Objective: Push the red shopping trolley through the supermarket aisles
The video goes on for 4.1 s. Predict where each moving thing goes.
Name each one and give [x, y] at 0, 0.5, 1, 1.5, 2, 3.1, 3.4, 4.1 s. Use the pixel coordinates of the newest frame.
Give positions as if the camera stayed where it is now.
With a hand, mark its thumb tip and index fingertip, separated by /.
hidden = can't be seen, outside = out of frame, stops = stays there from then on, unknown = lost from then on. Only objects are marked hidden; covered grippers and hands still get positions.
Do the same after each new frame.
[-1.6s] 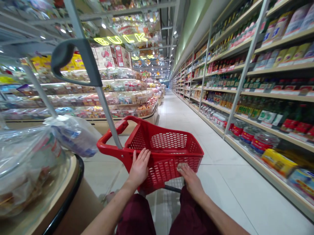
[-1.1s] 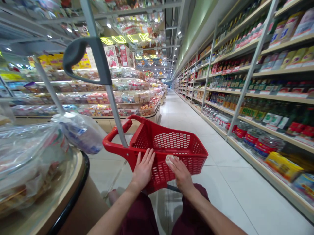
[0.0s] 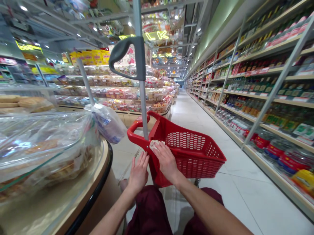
red shopping trolley: [178, 153] [178, 153] [174, 156] [173, 153] [174, 155] [178, 152] [177, 151] [176, 143]
crumpled white wipe: [155, 145] [140, 136] [137, 117] [141, 89] [139, 116] [150, 134] [179, 144] [188, 145]
left hand: [143, 171]/[149, 157] [135, 150]/[138, 135] [133, 150]/[139, 136] [133, 150]/[139, 136] [132, 151]/[139, 136] [136, 149]/[141, 136] [151, 150]/[154, 138] [171, 157]/[173, 144]
right hand: [162, 161]/[154, 155] [146, 143]/[138, 141] [144, 120]/[133, 117] [149, 109]/[139, 104] [146, 114]/[138, 112] [155, 141]/[149, 136] [178, 150]/[173, 144] [194, 155]/[187, 146]

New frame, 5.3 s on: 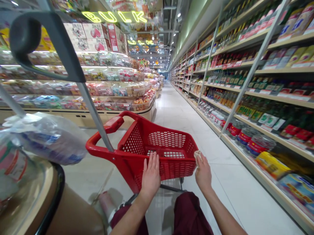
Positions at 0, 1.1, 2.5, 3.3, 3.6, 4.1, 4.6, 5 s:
red shopping trolley: [152, 153] [153, 152] [157, 144] [160, 141] [160, 140] [159, 141] [158, 140] [157, 138]
crumpled white wipe: [197, 155] [178, 152] [156, 142] [142, 153] [147, 159] [156, 136] [149, 135] [157, 136]
left hand: [155, 172]/[158, 155] [149, 168]/[151, 153] [139, 155]/[141, 142] [128, 144]/[126, 136] [130, 146]/[130, 137] [140, 150]/[139, 143] [142, 147]/[140, 138] [154, 146]/[147, 141]
right hand: [195, 166]/[190, 153] [179, 162]/[172, 151] [162, 152]/[156, 143] [149, 160]/[140, 155] [155, 161]/[145, 156] [160, 141]/[153, 132] [156, 141]/[148, 138] [163, 145]/[154, 139]

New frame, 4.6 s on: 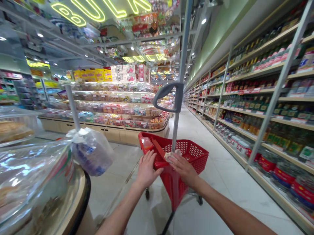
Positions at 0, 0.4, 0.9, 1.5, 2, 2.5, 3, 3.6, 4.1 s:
red shopping trolley: [177, 163] [176, 161] [172, 159] [164, 162] [158, 161] [164, 158] [165, 157] [160, 160] [159, 158]
crumpled white wipe: [169, 156] [176, 158] [183, 156] [181, 159] [166, 153] [167, 151] [163, 147] [164, 151] [149, 147]
left hand: [161, 168]/[159, 158] [173, 169]/[166, 162] [169, 158]/[165, 149] [182, 165]/[184, 158] [166, 165]/[170, 155] [162, 156]/[166, 150] [158, 152]/[162, 146] [157, 156]/[162, 150] [156, 154]/[160, 148]
right hand: [175, 164]/[168, 160] [182, 170]/[173, 161] [189, 165]/[179, 155] [186, 154]/[186, 147] [173, 159]/[172, 149] [176, 151]/[173, 143] [174, 148]/[173, 140] [176, 150]/[175, 143] [178, 153]/[177, 145]

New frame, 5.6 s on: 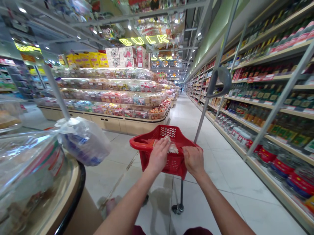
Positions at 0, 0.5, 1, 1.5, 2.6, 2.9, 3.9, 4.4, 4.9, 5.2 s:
red shopping trolley: [167, 150] [168, 150] [170, 151] [171, 149] [170, 149] [170, 150] [172, 150] stops
crumpled white wipe: [171, 145] [159, 142] [160, 140] [178, 146] [165, 142] [163, 144] [168, 147] [151, 143] [155, 143] [165, 146]
left hand: [163, 150]/[169, 142] [158, 146]/[163, 141] [162, 145]/[167, 140] [172, 149]/[178, 143] [166, 149]/[172, 143] [156, 150]/[164, 143] [156, 151]/[165, 142] [148, 147]/[155, 137] [147, 148]/[153, 140] [154, 152]/[162, 142]
right hand: [185, 149]/[182, 150] [189, 151]/[184, 149] [191, 153]/[190, 143] [191, 154]/[192, 142] [192, 148]/[190, 141] [190, 146]/[189, 138] [186, 153]/[185, 144] [186, 154]/[185, 145] [189, 156]/[187, 145] [188, 157]/[187, 146]

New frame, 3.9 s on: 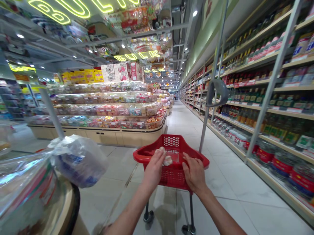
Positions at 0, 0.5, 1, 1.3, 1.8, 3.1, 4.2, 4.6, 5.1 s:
crumpled white wipe: [166, 158] [149, 155] [153, 155] [163, 158] [174, 158] [191, 157] [162, 156] [157, 158] [180, 157]
left hand: [155, 164]/[163, 154] [146, 160]/[152, 148] [145, 162]/[150, 153] [152, 165]/[160, 154] [165, 164]/[171, 155] [191, 167]/[194, 158] [152, 166]/[159, 157] [148, 166]/[156, 157] [171, 167]/[178, 158]
right hand: [184, 163]/[183, 154] [185, 164]/[183, 154] [188, 165]/[185, 155] [187, 166]/[185, 155] [187, 166]/[184, 155] [212, 164]/[211, 151] [186, 165]/[184, 154] [186, 165]/[183, 155] [190, 163]/[187, 152]

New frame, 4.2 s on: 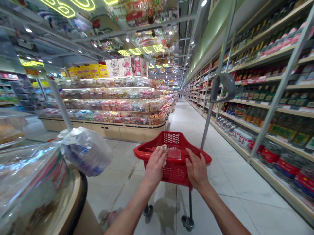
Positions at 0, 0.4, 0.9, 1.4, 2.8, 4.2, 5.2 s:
red shopping trolley: [172, 158] [171, 158] [171, 157] [170, 157] [171, 158] [175, 172] [171, 193]
crumpled white wipe: [164, 150] [160, 152] [182, 151] [169, 148] [165, 149] [192, 175] [170, 186]
left hand: [154, 159]/[161, 151] [151, 159]/[158, 151] [173, 161]/[180, 153] [168, 155]/[174, 148] [163, 155]/[169, 148] [197, 192]/[200, 182] [172, 194]/[177, 184]
right hand: [188, 159]/[186, 149] [188, 160]/[186, 149] [192, 158]/[190, 147] [196, 158]/[195, 146] [189, 156]/[187, 146] [214, 163]/[208, 157] [225, 178]/[220, 176]

